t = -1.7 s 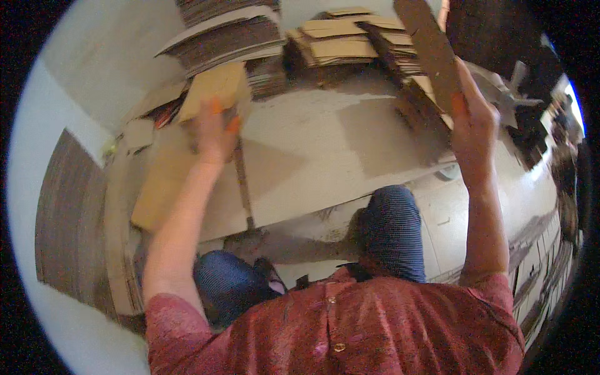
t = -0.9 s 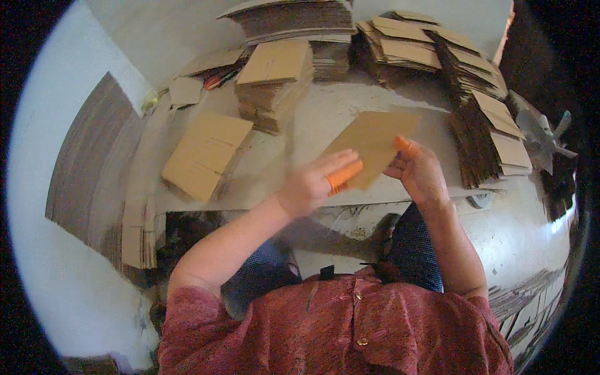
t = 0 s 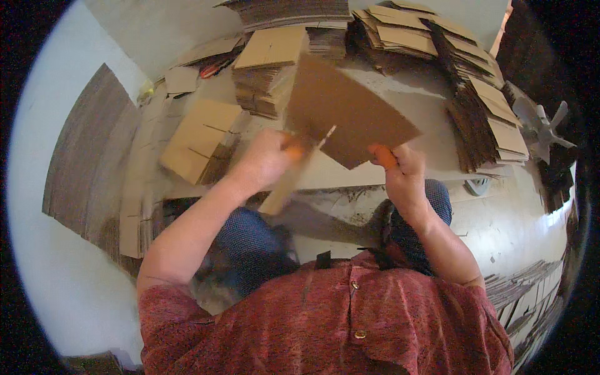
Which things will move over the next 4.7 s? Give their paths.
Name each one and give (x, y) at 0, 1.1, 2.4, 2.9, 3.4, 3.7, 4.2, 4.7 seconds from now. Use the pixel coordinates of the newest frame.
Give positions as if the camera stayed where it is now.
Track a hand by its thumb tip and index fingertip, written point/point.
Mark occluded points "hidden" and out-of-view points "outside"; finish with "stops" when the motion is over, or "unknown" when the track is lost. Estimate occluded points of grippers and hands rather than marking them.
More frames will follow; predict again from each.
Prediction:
single-slot cardboard sheet: (347, 111) (402, 154) (402, 154) (402, 154) (407, 131) (408, 121) (400, 117) (488, 76)
two-slot cardboard sheet: (291, 178) (360, 135) (350, 153) (355, 159) (359, 169) (360, 160) (374, 135) hidden
single-slot cardboard sheet: (272, 47) (275, 45) (420, 76) (430, 89) (386, 126) (373, 139) (380, 151) hidden
left hand: (293, 145)/(286, 150) (268, 57)/(265, 53) (342, 164)/(343, 152) (344, 166)/(346, 154) (350, 169)/(349, 161) (355, 168)/(356, 158) (352, 141)/(359, 123) (310, 95)/(294, 66)
right hand: (377, 150)/(375, 147) (417, 106)/(424, 91) (429, 122)/(425, 112) (434, 134)/(430, 126) (404, 161)/(401, 158) (390, 170)/(389, 169) (434, 117)/(440, 106) (520, 125)/(524, 100)

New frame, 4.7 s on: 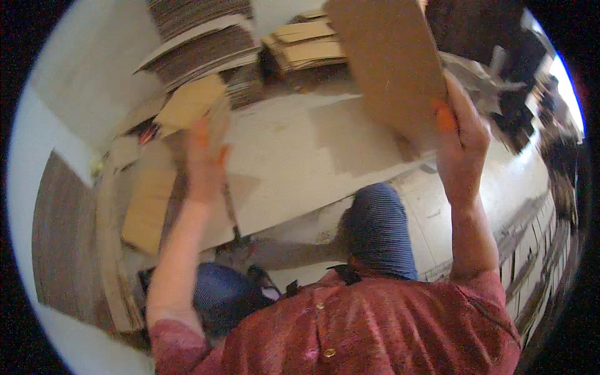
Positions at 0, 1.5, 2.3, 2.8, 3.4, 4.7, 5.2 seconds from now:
single-slot cardboard sheet: (389, 66) (422, 80) stops
single-slot cardboard sheet: (190, 103) (295, 165) (289, 139) (291, 155) (303, 139) hidden (318, 123)
two-slot cardboard sheet: (148, 208) (149, 205) (247, 217) (257, 205) (272, 164) (268, 194) (273, 188)
single-slot cardboard sheet: hidden (188, 107) (188, 107) (188, 107) (192, 102) (292, 122) (294, 145)
left hand: (226, 147)/(206, 122) (155, 204)/(152, 209) (256, 184)/(257, 181) (264, 169)/(268, 170) (200, 126)/(193, 114) (265, 194)/(263, 185) (272, 192)/(270, 182)
right hand: (441, 103)/(439, 73) (317, 186)/(322, 192) (310, 171)/(311, 174) (312, 174)/(322, 181) (323, 142)/(328, 128) (319, 154)/(314, 153) (313, 172)/(315, 176)

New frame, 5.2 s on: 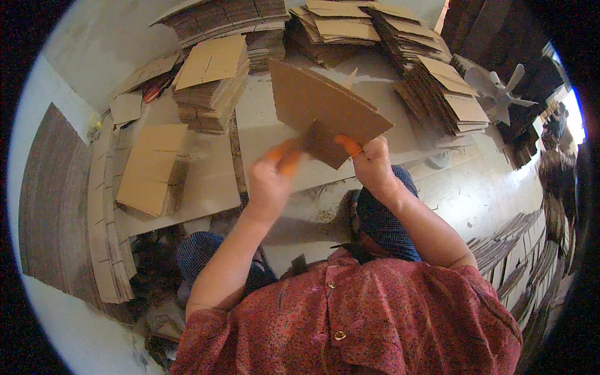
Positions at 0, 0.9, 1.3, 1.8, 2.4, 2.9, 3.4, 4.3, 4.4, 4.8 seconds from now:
single-slot cardboard sheet: (352, 94) (360, 105) (351, 104) (396, 80) (445, 79) (448, 73) stops
two-slot cardboard sheet: (302, 150) (315, 149) (333, 127) hidden hidden hidden hidden hidden hidden hidden
single-slot cardboard sheet: (326, 111) (335, 133) (340, 148) hidden hidden hidden hidden hidden hidden hidden
single-slot cardboard sheet: (211, 61) (211, 61) (211, 61) (211, 61) (213, 60) (320, 112) (332, 141) (320, 141) (323, 139) (329, 112)
two-slot cardboard sheet: (151, 169) (151, 169) (151, 169) (151, 169) (151, 169) (151, 169) (150, 164) (286, 175) (298, 164) (305, 134)
left hand: (297, 155)/(296, 145) (313, 161)/(308, 146) (314, 170)/(322, 129) (365, 183)/(355, 138) (224, 80)/(223, 67) (291, 158)/(304, 137) (177, 173)/(163, 169) (288, 145)/(288, 141) (282, 131)/(277, 121) (222, 85)/(211, 68)
right hand: (341, 141)/(341, 145) (356, 149)/(354, 142) (393, 106)/(399, 93) (429, 134)/(422, 112) (443, 109)/(443, 103) (371, 110)/(353, 114) (349, 160)/(361, 165) (337, 153)/(348, 160) (335, 149)/(348, 155) (340, 124)/(344, 123)

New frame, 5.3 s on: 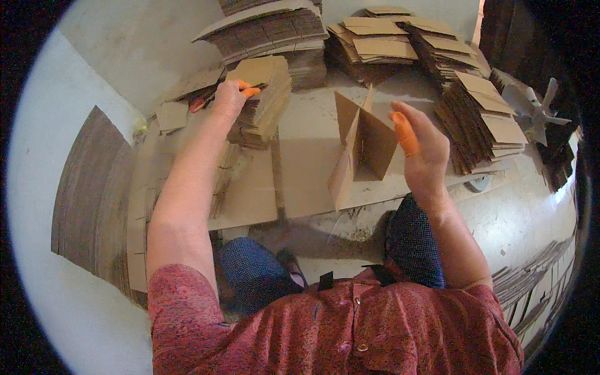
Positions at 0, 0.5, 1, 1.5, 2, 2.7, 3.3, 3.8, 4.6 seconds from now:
single-slot cardboard sheet: (370, 136) (370, 136) (381, 132) (389, 130) (389, 138) (507, 58) (484, 93) stops
two-slot cardboard sheet: (347, 159) (347, 159) (337, 185) (343, 181) (361, 156) hidden hidden hidden hidden
single-slot cardboard sheet: (249, 75) (364, 101) (372, 118) (357, 151) (364, 173) hidden hidden hidden hidden
single-slot cardboard sheet: hidden (249, 84) (249, 84) (249, 84) (249, 84) (249, 84) (244, 71) (364, 143) (333, 144)
two-slot cardboard sheet: (192, 179) (192, 179) (192, 179) (192, 179) (192, 179) (192, 179) (192, 179) (192, 179) (283, 214)
left hand: (254, 90)/(246, 87) (346, 158)/(351, 127) (328, 187)/(327, 177) (336, 187)/(333, 178) (331, 173)/(331, 147) (319, 150)/(304, 117) (243, 87)/(243, 77) (273, 180)/(254, 156) (294, 181)/(290, 182)
right hand: (396, 124)/(399, 105) (402, 103)/(386, 96) (397, 152)/(391, 143) (380, 174)/(380, 172) (417, 134)/(425, 120) (516, 100)/(514, 69) (469, 111)/(475, 96) (378, 164)/(374, 164) (351, 180)/(354, 179)

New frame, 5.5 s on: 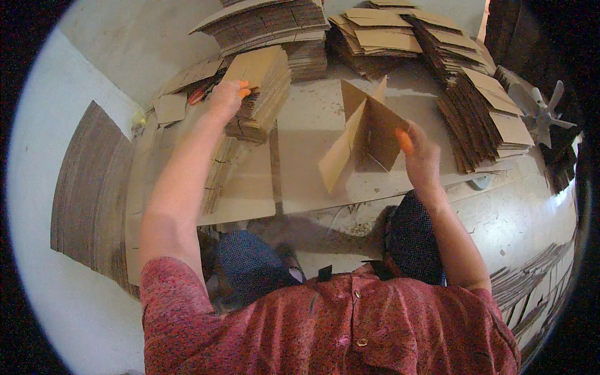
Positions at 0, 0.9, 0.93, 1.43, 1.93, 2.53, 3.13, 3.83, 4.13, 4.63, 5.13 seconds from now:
single-slot cardboard sheet: (375, 127) (372, 128) (372, 128) (372, 128) (398, 133) (391, 150) (511, 78) (495, 96) stops
two-slot cardboard sheet: (345, 148) (347, 155) (347, 155) (344, 167) (351, 152) hidden hidden hidden hidden hidden hidden
single-slot cardboard sheet: (251, 69) (245, 58) (257, 47) (416, 87) (365, 162) hidden hidden hidden hidden hidden hidden
single-slot cardboard sheet: hidden (260, 76) (260, 76) (260, 76) (260, 76) (260, 76) (260, 76) (250, 62) (345, 146) (364, 159) (365, 162)
two-slot cardboard sheet: (193, 169) (193, 169) (193, 169) (193, 169) (193, 169) (193, 169) (193, 169) (193, 169) (193, 169) (191, 168) (209, 143)
left hand: (245, 91)/(242, 82) (240, 72)/(240, 67) (246, 74)/(247, 65) (333, 167)/(327, 150) (342, 173)/(338, 164) (386, 173)/(384, 143) (266, 109)/(254, 85) (242, 83)/(244, 78) (316, 179)/(324, 158) (211, 175)/(204, 176) (205, 152)/(201, 156)
right hand: (400, 134)/(404, 124) (414, 128)/(405, 114) (409, 122)/(399, 109) (426, 120)/(421, 105) (376, 179)/(375, 176) (385, 157)/(381, 148) (509, 99)/(505, 77) (402, 146)/(404, 133) (375, 140)/(361, 141) (379, 181)/(383, 174) (375, 189)/(375, 176)

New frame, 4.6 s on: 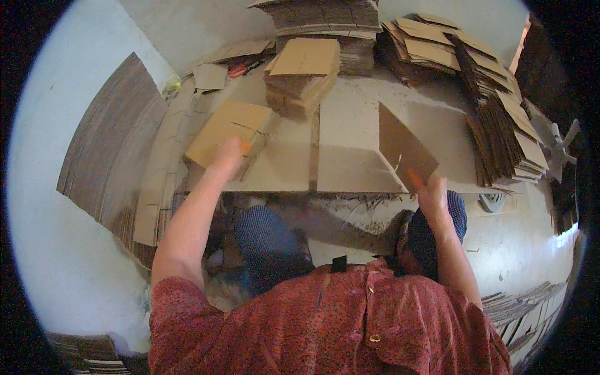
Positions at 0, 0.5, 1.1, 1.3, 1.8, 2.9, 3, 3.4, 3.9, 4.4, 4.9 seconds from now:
single-slot cardboard sheet: (405, 150) (418, 144) (414, 137) (398, 142) (410, 128) (398, 147) (398, 147) (412, 138) (424, 131) (432, 126) (437, 125)
two-slot cardboard sheet: (228, 134) (256, 111) (354, 178) (358, 172) (367, 142) (367, 140) (367, 140) (367, 162) (377, 155) (387, 150) (419, 136)
single-slot cardboard sheet: (305, 57) (305, 57) (305, 57) (305, 57) (309, 56) (432, 93) (450, 87) (408, 119) (408, 127) (404, 146) (419, 156)
left hand: (246, 145)/(238, 145) (249, 119)/(245, 122) (375, 152)/(365, 156) (376, 140)/(369, 145) (309, 78)/(302, 61) (375, 146)/(375, 112) (363, 140)/(350, 108) (364, 158)/(365, 146) (369, 157)/(370, 146) (375, 160)/(375, 153) (390, 156)/(405, 134)
right hand: (411, 175)/(415, 170) (416, 176)/(416, 165) (410, 168)/(409, 163) (403, 168)/(404, 169) (407, 149)/(411, 149) (456, 114)/(448, 104) (465, 121)/(460, 109) (418, 154)/(416, 152) (416, 161)/(418, 166) (410, 173)/(413, 177) (445, 133)/(445, 124)

